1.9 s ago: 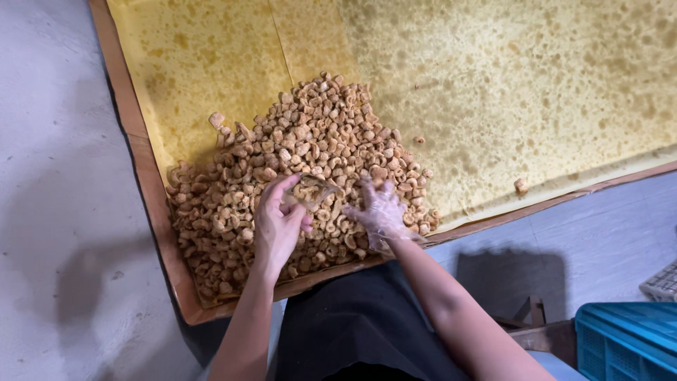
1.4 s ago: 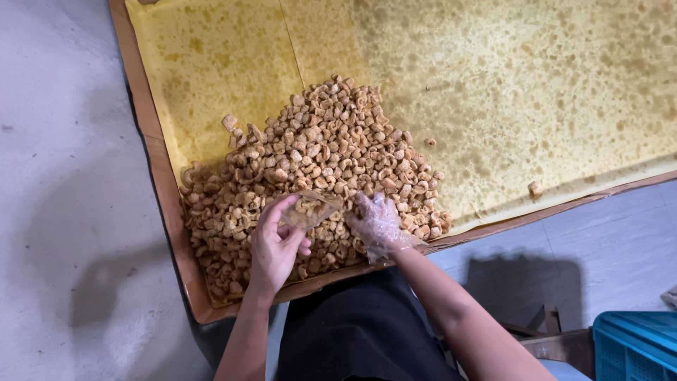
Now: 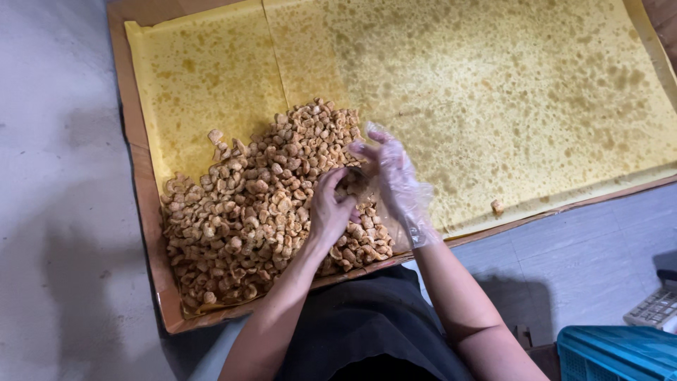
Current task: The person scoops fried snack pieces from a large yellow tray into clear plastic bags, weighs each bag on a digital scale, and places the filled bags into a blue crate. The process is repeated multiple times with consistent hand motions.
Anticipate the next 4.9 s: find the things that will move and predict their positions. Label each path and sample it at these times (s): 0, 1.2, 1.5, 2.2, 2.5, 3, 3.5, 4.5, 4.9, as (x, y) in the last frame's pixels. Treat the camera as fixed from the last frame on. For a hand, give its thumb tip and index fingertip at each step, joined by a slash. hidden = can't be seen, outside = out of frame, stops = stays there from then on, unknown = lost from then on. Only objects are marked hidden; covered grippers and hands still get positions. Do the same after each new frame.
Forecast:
clear plastic snack pouch: (353, 184) (327, 213) (341, 210) (357, 200) (351, 202) (329, 218) (343, 225) (360, 206) (351, 209)
left hand: (355, 198)/(346, 170) (312, 230)/(317, 190) (334, 226)/(333, 192) (347, 205)/(348, 179) (340, 209)/(344, 178) (317, 235)/(321, 201) (330, 242)/(339, 202) (347, 216)/(353, 187) (337, 217)/(341, 186)
right hand: (383, 144)/(379, 131) (385, 203)/(385, 198) (410, 177)/(396, 165) (412, 164)/(397, 158) (437, 167)/(435, 163) (392, 193)/(404, 188) (392, 189)/(387, 186) (404, 162)/(392, 157) (426, 172)/(421, 169)

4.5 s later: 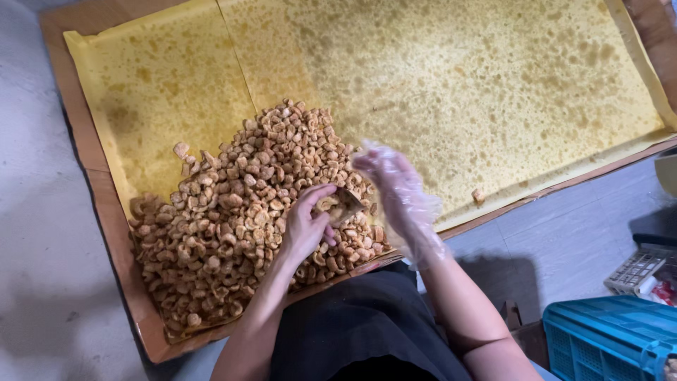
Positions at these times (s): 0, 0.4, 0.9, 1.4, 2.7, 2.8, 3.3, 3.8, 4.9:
clear plastic snack pouch: (340, 206) (330, 211) (366, 209) outside outside outside outside outside outside
left hand: (327, 218)/(331, 188) (317, 221)/(318, 189) (346, 221)/(363, 190) (581, 364)/(626, 380) outside outside outside (468, 184)/(473, 177) outside
right hand: (380, 160)/(367, 155) (404, 165)/(398, 162) (427, 195)/(424, 190) outside outside outside outside outside outside

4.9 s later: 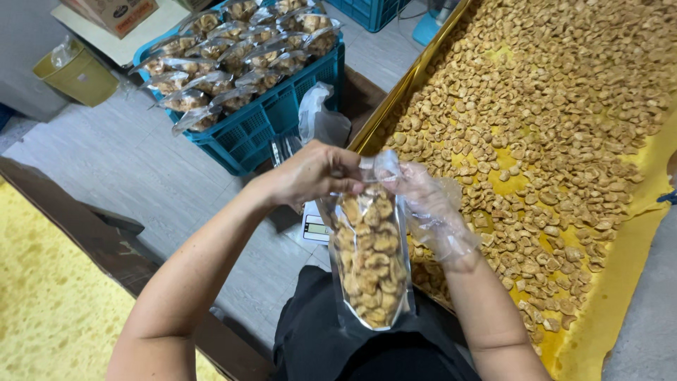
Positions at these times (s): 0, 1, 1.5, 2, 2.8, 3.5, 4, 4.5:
clear plastic snack pouch: (369, 249) (369, 250) (361, 253) (370, 249) outside outside stops
left hand: (361, 189)/(359, 184) (369, 198)/(358, 192) (385, 190)/(374, 178) (329, 208)/(320, 202) outside (271, 10)/outside (278, 182)/(272, 182) (272, 181)/(273, 180)
right hand: (388, 181)/(376, 170) (385, 188)/(376, 183) (383, 186)/(376, 183) (390, 191)/(384, 188) (364, 166)/(356, 160) (379, 204)/(376, 202) (345, 164)/(339, 166) (333, 166)/(329, 169)

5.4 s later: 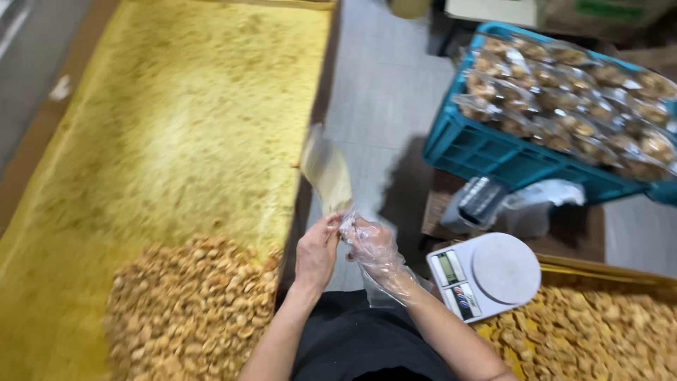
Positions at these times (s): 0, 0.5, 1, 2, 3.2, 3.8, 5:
clear plastic snack pouch: (327, 175) (266, 317) (201, 370) (199, 363) (164, 294) outside (179, 305)
left hand: (337, 231)/(335, 222) (268, 327)/(255, 304) outside outside (149, 311)/(146, 300) outside (195, 299)/(155, 309)
right hand: (344, 227)/(341, 228) (260, 300)/(265, 300) (225, 379)/(200, 362) (257, 314)/(255, 321) (141, 291)/(136, 292) (231, 317)/(209, 283) (128, 298)/(113, 276)

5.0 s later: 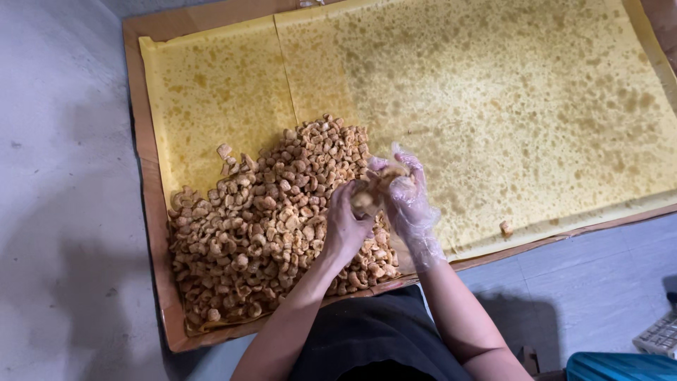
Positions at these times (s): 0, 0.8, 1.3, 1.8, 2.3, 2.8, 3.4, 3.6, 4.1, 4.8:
clear plastic snack pouch: (365, 200) (318, 196) (310, 210) (310, 211) (366, 212) (369, 212) (298, 230) (295, 212) (317, 187) (343, 206)
single fried snack piece: hidden hidden hidden hidden hidden hidden hidden hidden (374, 208) (440, 229)
left hand: (375, 212)/(355, 180) (313, 209)/(306, 179) (304, 223)/(300, 192) (310, 228)/(304, 187) (371, 230)/(349, 190) (371, 227)/(361, 192) (292, 234)/(294, 204) (270, 212)/(272, 187) (280, 165)/(282, 153) (323, 206)/(324, 179)
right hand: (394, 187)/(397, 150) (342, 279)/(349, 241) (359, 256)/(351, 238) (352, 250)/(361, 238) (396, 189)/(394, 167) (400, 186)/(393, 180) (349, 217)/(352, 196) (351, 216)/(352, 210) (385, 207)/(374, 207) (473, 221)/(474, 228)

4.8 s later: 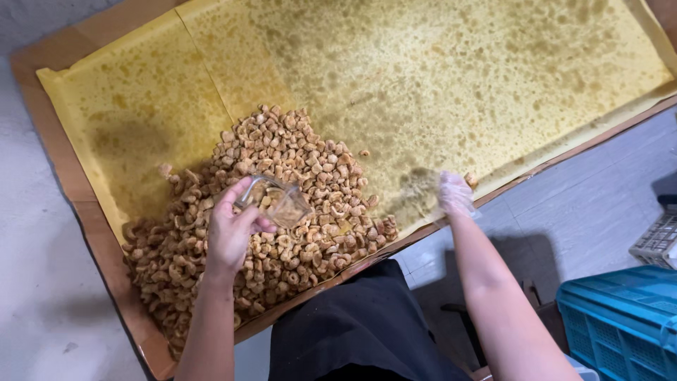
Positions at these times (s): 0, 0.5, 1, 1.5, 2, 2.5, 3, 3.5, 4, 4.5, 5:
clear plastic snack pouch: (278, 202) (287, 203) (287, 215) (297, 218) (257, 244) (277, 233) (302, 214) (308, 213) (299, 224) (305, 211) (359, 253)
single fried snack piece: (401, 192) (450, 193) stops
left hand: (255, 209)/(252, 178) (267, 214)/(262, 183) (281, 235)/(274, 190) (293, 235)/(284, 202) (249, 264)/(244, 229) (274, 252)/(264, 211) (300, 231)/(290, 195) (296, 232)/(294, 201) (291, 242)/(281, 212) (298, 228)/(292, 197) (341, 253)/(360, 225)
right hand: (439, 175)/(442, 181) (351, 230)/(365, 213) (337, 194)/(339, 186) (357, 152)/(348, 145) (345, 198)/(361, 195) (331, 197)/(335, 186) (318, 199)/(317, 177) (393, 160)/(391, 157) (344, 194)/(343, 169) (330, 220)/(312, 195) (432, 265)/(438, 251)

